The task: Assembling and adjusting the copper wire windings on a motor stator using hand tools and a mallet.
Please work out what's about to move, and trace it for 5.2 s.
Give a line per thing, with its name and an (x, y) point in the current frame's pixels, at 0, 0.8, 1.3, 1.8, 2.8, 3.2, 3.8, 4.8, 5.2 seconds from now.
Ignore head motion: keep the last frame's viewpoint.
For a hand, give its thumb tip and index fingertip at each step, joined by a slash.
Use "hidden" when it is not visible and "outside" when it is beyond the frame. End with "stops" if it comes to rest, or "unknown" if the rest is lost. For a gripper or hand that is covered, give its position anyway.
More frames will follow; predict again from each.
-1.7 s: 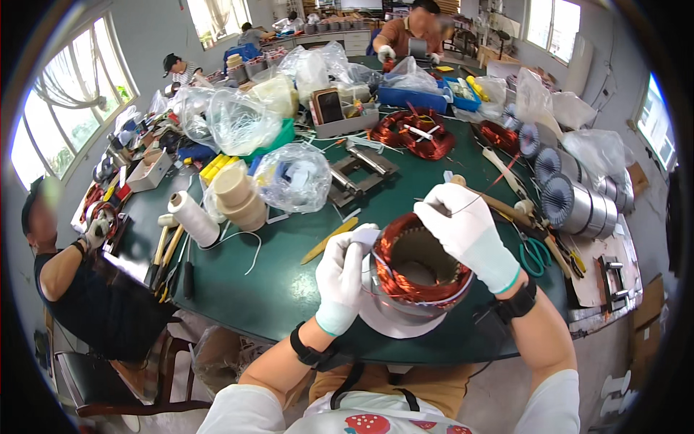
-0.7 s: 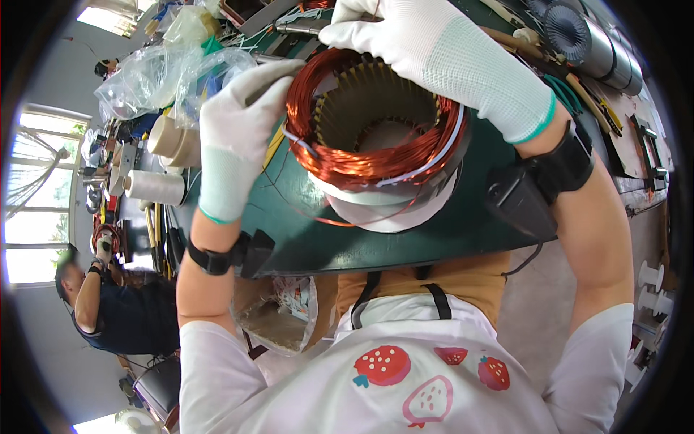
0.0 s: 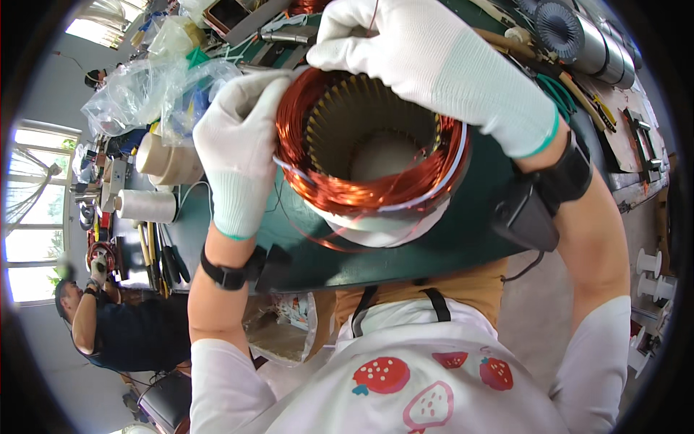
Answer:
motor stator with copper windings: (371, 148) (371, 143) (371, 137) (373, 147) (370, 135) (370, 135) (370, 135) (392, 133) (375, 116)
white insulation paper piece: hidden (300, 64) (334, 49) hidden hidden hidden hidden hidden hidden
white insulation paper piece: hidden hidden hidden hidden (471, 70) (450, 72) (496, 245) (452, 210) (466, 124)
round white-topped turntable: (380, 221) (380, 221) (380, 221) (380, 221) (380, 221) (380, 221) (380, 221) (401, 224) (395, 222)
left hand: (281, 87)/(282, 80) (284, 69)/(289, 72) (287, 56)/(289, 61) (295, 44)/(310, 52) (199, 113)/(226, 102) (249, 264)/(261, 230) (362, 255)/(377, 228) (379, 224)/(389, 154) (421, 211)/(384, 177)
right hand: (310, 43)/(343, 58) (305, 41)/(339, 66) (364, 43)/(337, 37) (352, 46)/(328, 52) (480, 46)/(471, 29) (462, 80)/(458, 70) (515, 253)/(510, 246) (480, 214)/(482, 204) (481, 138)/(496, 146)

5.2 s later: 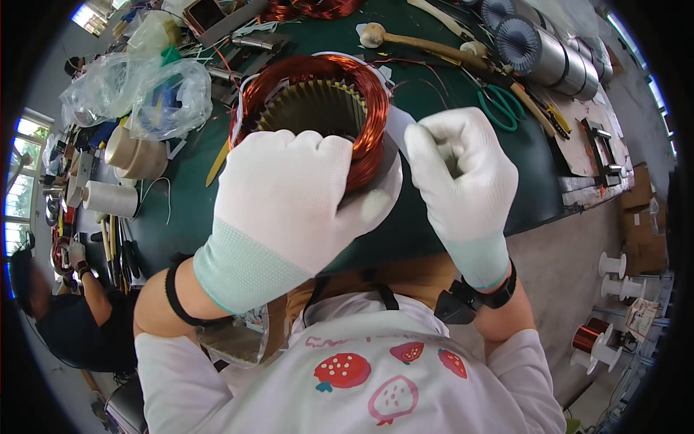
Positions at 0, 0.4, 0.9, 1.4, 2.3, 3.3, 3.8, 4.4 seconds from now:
motor stator with copper windings: (317, 117) (329, 134) (347, 137) (353, 139) (349, 138) (353, 137) (325, 138) (314, 136)
white insulation paper piece: (399, 125) (406, 95) (394, 69) (381, 45) (388, 47) (386, 80) (367, 89) hidden
left hand: (356, 203)/(321, 171) (381, 51)/(380, 52) (331, 35)/(336, 40) (316, 49)/(327, 43) (338, 45)/(340, 51) (326, 61)/(359, 47) (356, 50)/(348, 64) (341, 55)/(335, 64)
right hand: (410, 136)/(425, 142) (407, 88)/(413, 99) (415, 69)/(417, 81) (401, 48)/(399, 53) (399, 54)/(396, 57) (403, 63)/(405, 67) (435, 59)/(426, 61) (369, 78)/(378, 77)

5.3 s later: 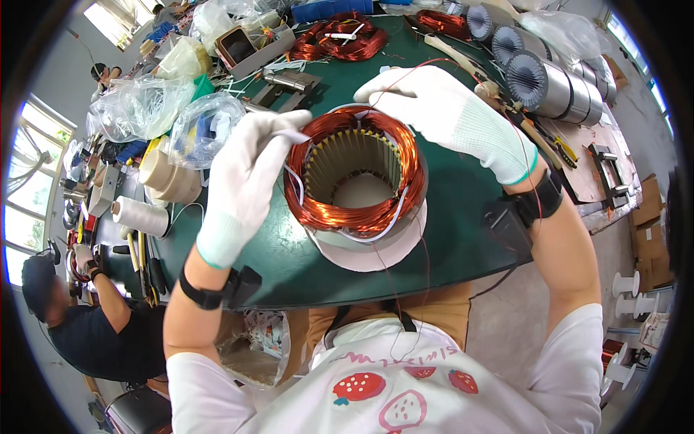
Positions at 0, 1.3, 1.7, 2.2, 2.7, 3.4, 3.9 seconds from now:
motor stator with copper windings: (355, 176) (356, 190) (357, 181) stops
white insulation paper piece: (291, 136) (275, 151) (281, 142) (294, 130) (309, 117) (304, 114) (318, 113)
left hand: (279, 136)/(289, 132) (267, 156)/(277, 147) (268, 134)/(279, 124) (292, 121)/(298, 116) (295, 118)/(298, 113) (289, 116)/(289, 112) (297, 115)/(304, 110)
right hand: (385, 104)/(369, 97) (314, 136)/(314, 121) (336, 109)/(346, 96) (340, 113)/(333, 106) (337, 117)/(327, 110) (325, 111)/(336, 113) (333, 111)/(335, 109)

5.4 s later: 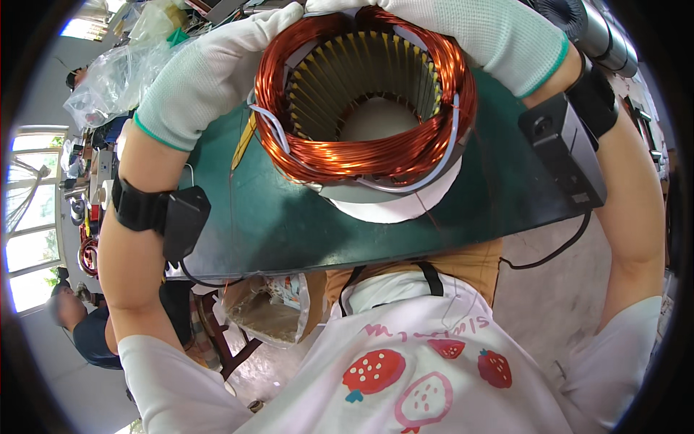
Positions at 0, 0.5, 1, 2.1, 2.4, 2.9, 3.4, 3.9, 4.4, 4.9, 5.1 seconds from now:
motor stator with copper windings: (365, 103) (364, 104) (369, 98) (382, 85) (349, 94) (359, 87) (364, 97) (361, 98) stops
white insulation paper piece: hidden hidden (411, 41) (615, 140) (460, 76) (455, 41) (457, 22) (440, 34) (422, 48) stops
round white-topped turntable: (390, 197) (390, 197) (390, 197) (398, 164) (391, 170) (377, 188) stops
left hand: (288, 4)/(321, 12) (280, 10)/(329, 18) (272, 182)/(288, 134) (370, 93)/(361, 62) outside outside outside/(386, 2) (341, 8)/outside outside/(337, 20) outside/(344, 11) outside/(342, 15)
right hand: (367, 13)/(342, 7) (339, 12)/(315, 10) (437, 47)/(424, 36) (621, 137)/(611, 122) (488, 76)/(493, 82) (459, 34)/(465, 52) (449, 10)/(455, 31) outside/(421, 0) outside outside outside

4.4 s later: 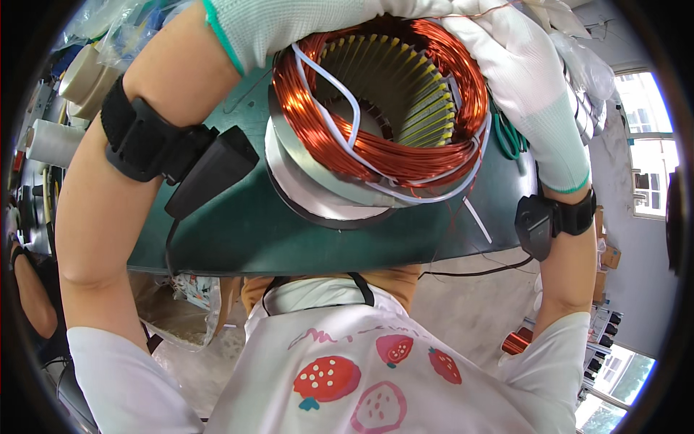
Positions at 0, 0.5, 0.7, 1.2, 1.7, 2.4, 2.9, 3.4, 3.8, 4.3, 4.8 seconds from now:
motor stator with copper windings: (380, 111) (380, 109) (379, 110) (381, 109) (393, 99) (393, 99) (393, 99) (393, 99) (376, 102) (374, 102) (362, 108)
white insulation paper piece: (452, 89) (454, 90) (452, 89) (442, 66) hidden hidden hidden hidden hidden hidden hidden
white insulation paper piece: (405, 9) (405, 9) (405, 9) (405, 9) (405, 9) (392, 15) (500, 58) (418, 30) (272, 24) (201, 81) (244, 34)
left hand: (453, 6)/(389, 26) (450, 5)/(396, 21) (443, 7)/(391, 23) (442, 16)/(408, 22) outside outside (259, 23)/outside outside (245, 27)/(265, 25) (183, 90)/(205, 75) (230, 56)/(253, 33)
right hand: (458, 31)/(457, 36) (452, 23)/(452, 23) (451, 25)/(449, 28) (467, 46)/(451, 38) (499, 129)/(486, 120) (393, 20)/(395, 13) (496, 48)/(484, 41) (572, 102)/(555, 67) (445, 26)/(433, 20) (416, 7)/(411, 16) (411, 6)/(413, 21)

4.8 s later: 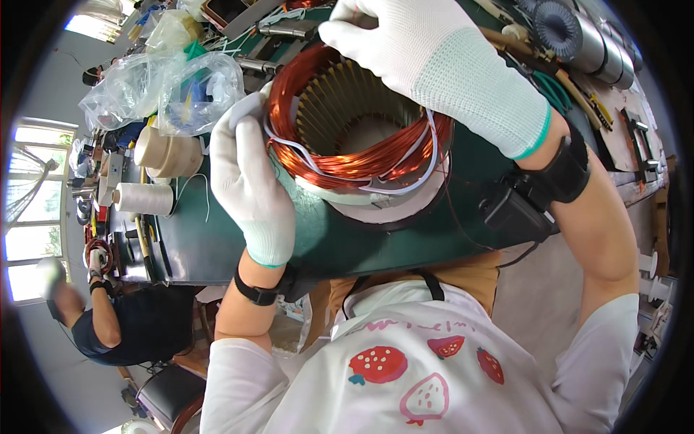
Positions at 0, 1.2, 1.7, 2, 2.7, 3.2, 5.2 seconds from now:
white insulation paper piece: (247, 106) hidden (285, 49) (292, 46) (315, 41) hidden hidden
left hand: (243, 125)/(255, 101) (261, 66)/(273, 58) (274, 62)/(278, 57) (264, 61)/(267, 61) (304, 27)/(297, 37) (299, 55)/(281, 60) (406, 172)/(407, 147)
right hand: (341, 31)/(363, 36) (322, 30)/(349, 40) (321, 25)/(341, 39) (321, 28)/(345, 37) (364, 34)/(337, 25) (345, 19)/(318, 32) (458, 145)/(458, 107)

